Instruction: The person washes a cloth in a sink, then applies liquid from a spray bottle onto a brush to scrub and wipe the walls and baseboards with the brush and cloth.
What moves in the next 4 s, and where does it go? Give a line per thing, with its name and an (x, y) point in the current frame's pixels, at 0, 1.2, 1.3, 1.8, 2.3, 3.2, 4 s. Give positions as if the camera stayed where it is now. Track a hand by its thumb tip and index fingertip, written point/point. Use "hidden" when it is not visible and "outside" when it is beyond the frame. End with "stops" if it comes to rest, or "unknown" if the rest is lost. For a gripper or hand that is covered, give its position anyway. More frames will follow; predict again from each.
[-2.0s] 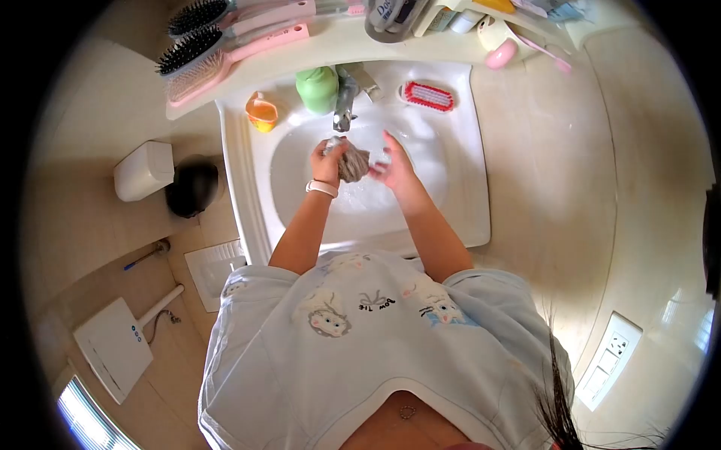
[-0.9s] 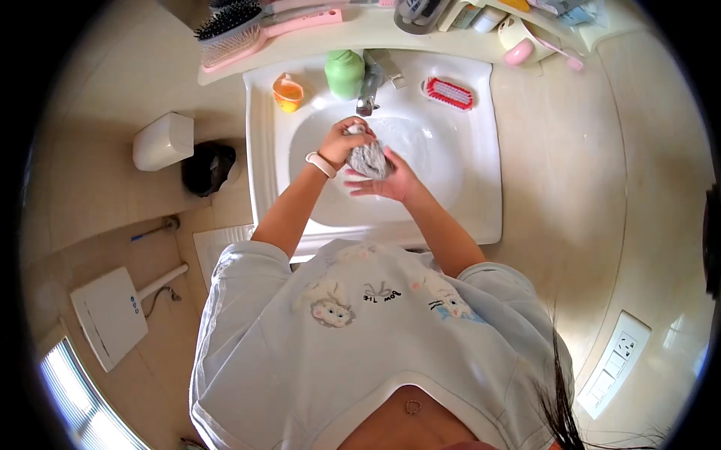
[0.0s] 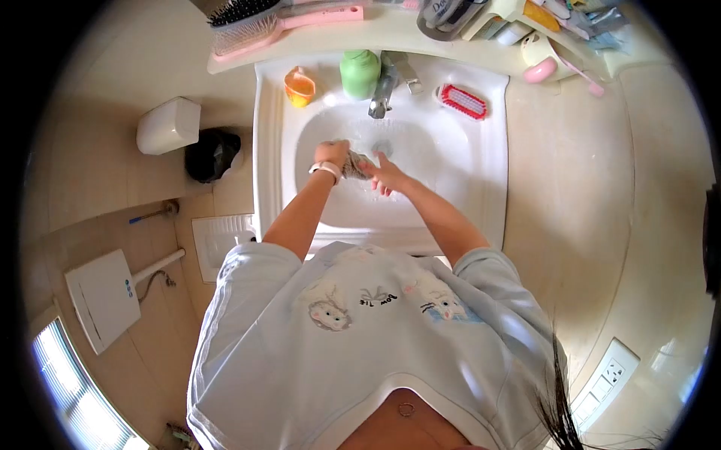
gray cloth: (355, 165) (405, 186) (402, 185) (407, 159) (440, 179) (410, 386) hidden
left hand: (349, 151)/(345, 149) (412, 158)/(400, 164) (407, 154)/(399, 158) (411, 148)/(387, 137) (332, 192)/(329, 183) (430, 290)/(433, 265) (448, 93)/(462, 67)
right hand: (359, 166)/(376, 153) (386, 197)/(387, 185) (382, 191)/(387, 183) (398, 177)/(404, 158) (436, 184)/(429, 184) (406, 389)/(405, 383) (360, 397)/(358, 397)

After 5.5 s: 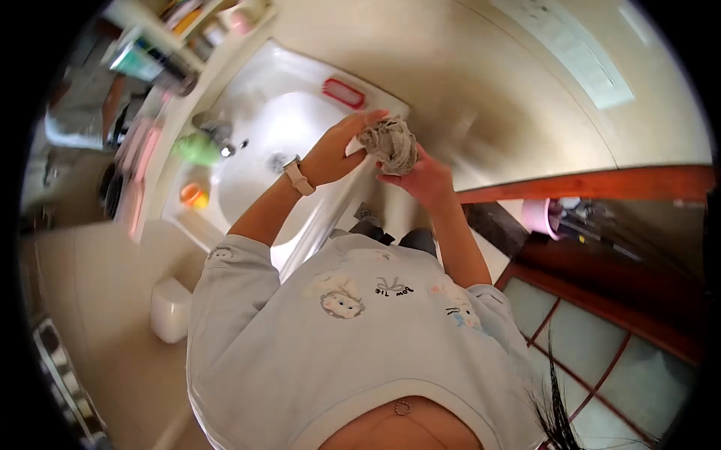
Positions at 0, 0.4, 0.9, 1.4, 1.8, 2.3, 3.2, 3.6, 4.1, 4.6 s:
gray cloth: (390, 144) (298, 196) (248, 175) (269, 170) (294, 153) (276, 146) (284, 159) (263, 167) (262, 161) (273, 132)
left hand: (371, 152)/(385, 111) (266, 194)/(264, 159) (193, 163)/(173, 140) (225, 145)/(221, 141) (247, 147)/(246, 136) (292, 155)/(286, 153) (239, 154)/(241, 143) (244, 169)/(247, 167) (252, 174)/(252, 172) (259, 159)/(228, 140)
right hand: (410, 163)/(397, 136) (326, 204)/(275, 177) (253, 181)/(231, 199) (244, 183)/(255, 184) (272, 157)/(282, 146) (279, 135)/(277, 133) (268, 176)/(269, 171) (267, 167)/(271, 161) (267, 151)/(262, 150) (274, 137)/(271, 132)

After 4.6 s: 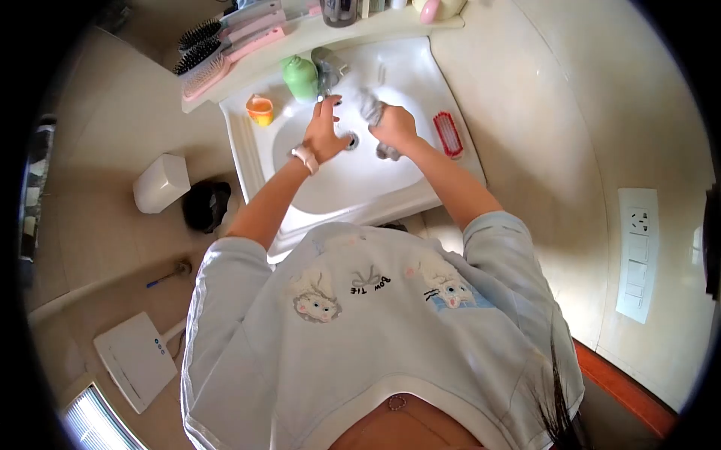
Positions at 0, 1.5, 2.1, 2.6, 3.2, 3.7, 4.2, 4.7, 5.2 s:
gray cloth: (376, 121) (313, 161) (360, 95) (310, 165) (320, 192) (313, 135) (423, 214) (498, 376) (511, 408)
red and white scrub brush: (448, 134) (448, 134) (448, 134) (448, 134) (448, 134) (446, 130) (461, 223) (477, 369) (526, 374)
left hand: (350, 136)/(338, 98) (348, 106)/(361, 110) (346, 124)/(335, 93) (338, 193)/(336, 177) (345, 164)/(345, 167) (303, 166)/(296, 152) (417, 230)/(427, 213) (494, 377)/(499, 375) (518, 415)/(518, 408)
right hand: (374, 126)/(375, 120) (328, 148)/(316, 137) (346, 87)/(352, 88) (328, 166)/(322, 142) (339, 174)/(336, 170) (447, 147)/(461, 131) (447, 239)/(465, 226) (470, 376)/(478, 369) (508, 410)/(510, 404)

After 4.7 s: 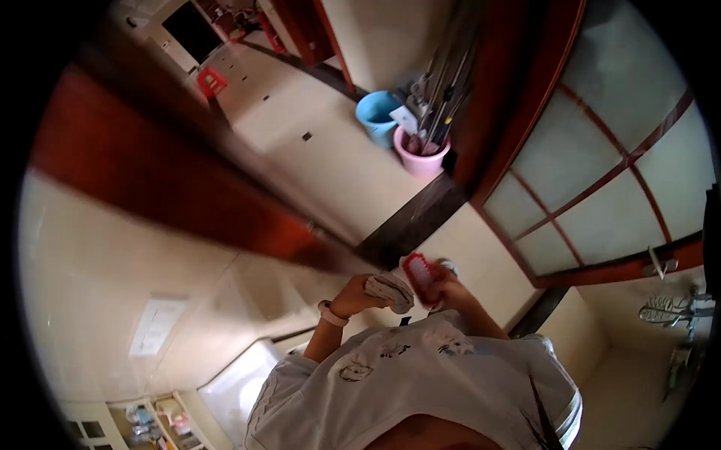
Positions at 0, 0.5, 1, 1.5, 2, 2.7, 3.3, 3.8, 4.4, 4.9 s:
gray cloth: (390, 291) (464, 177) (402, 112) (343, 100) (286, 98) (210, 180) (203, 202) (194, 277) (179, 332) (151, 338)
red and white scrub brush: (420, 278) (410, 184) (398, 112) (341, 103) (286, 99) (211, 183) (204, 207) (194, 281) (177, 340) (154, 345)
dark wooden door: hidden (197, 131) (197, 131) (197, 131) (197, 131) (124, 214) (104, 237) (105, 258) (105, 257) (105, 241)
left hand: (389, 303)/(392, 284) (469, 161)/(462, 162) (378, 101)/(368, 116) (262, 158)/(263, 169) (197, 284)/(211, 289) (201, 326)/(218, 327) (162, 327)/(170, 346) (163, 324)/(174, 342) (122, 309)/(125, 309) (122, 314)/(123, 307)
right hand: (428, 288)/(424, 269) (466, 187)/(464, 176) (407, 109)/(404, 110) (348, 96)/(345, 103) (289, 92)/(288, 99) (210, 172)/(211, 180) (204, 196)/(207, 202) (190, 273)/(198, 275) (171, 332)/(177, 336) (151, 335)/(158, 339)

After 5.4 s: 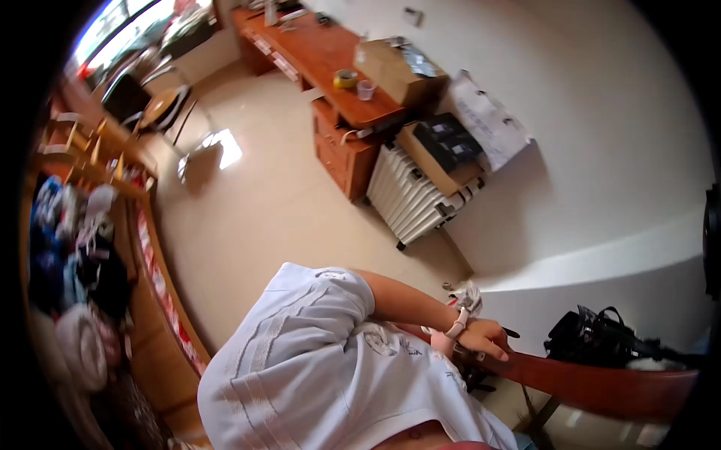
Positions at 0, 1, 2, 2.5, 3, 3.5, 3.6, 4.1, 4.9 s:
gray cloth: (465, 298) (439, 358) (225, 123) (196, 92) (200, 69) (183, 79) (182, 77) (193, 87) (232, 119)
red and white scrub brush: (453, 301) (426, 358) (245, 152) (205, 94) (231, 47) (248, 17) (251, 16) (224, 21) (239, 109)
white spray bottle: hidden hidden (256, 23) (256, 23) (256, 23) (256, 23) (254, 25) (231, 21) (247, 111)
dark wooden door: (586, 388) (246, 81) stops
left hand: (501, 364)/(508, 358) (191, 251)/(198, 253) (196, 135)/(202, 141) (201, 92)/(199, 97) (201, 71)/(203, 73) (182, 79)/(185, 80) (181, 77)/(184, 77) (192, 89)/(194, 90) (235, 121)/(229, 121)
right hand: (488, 324)/(478, 317) (451, 359)/(445, 353) (229, 122)/(233, 124) (203, 92)/(208, 92) (228, 47)/(236, 42) (245, 18)/(248, 17) (248, 17)/(252, 15) (223, 23)/(225, 18) (240, 110)/(241, 107)

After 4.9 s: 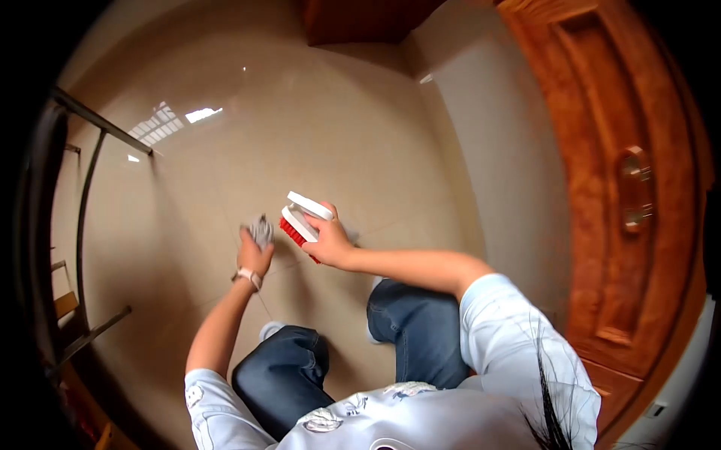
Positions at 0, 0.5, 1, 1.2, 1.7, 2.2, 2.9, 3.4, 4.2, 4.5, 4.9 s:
gray cloth: (260, 233) (294, 214) (277, 221) stops
red and white scrub brush: (299, 229) (317, 265) (335, 281) (384, 259) (353, 231) (350, 240) (353, 241) (373, 232) (501, 182) (510, 183) (490, 191)
white spray bottle: (315, 214) (321, 238) (311, 245) (310, 237) (310, 239) (314, 240) (314, 241) (316, 253) (298, 260) stops
left hand: (268, 244)/(245, 225) (305, 246)/(292, 216) (317, 256)/(313, 231) (321, 252)/(309, 223) (318, 254)/(326, 229) (327, 251)/(325, 244) (334, 252)/(326, 247) (334, 267)/(333, 244) (306, 273)/(308, 259) stops
right hand: (305, 245)/(303, 214) (325, 278)/(318, 251) (344, 286)/(325, 262) (404, 259)/(371, 246) (367, 228)/(344, 225) (362, 234)/(338, 234) (367, 234)/(344, 236) (387, 228)/(364, 225) (503, 195)/(503, 182) (509, 197)/(506, 181) (491, 201)/(491, 186)

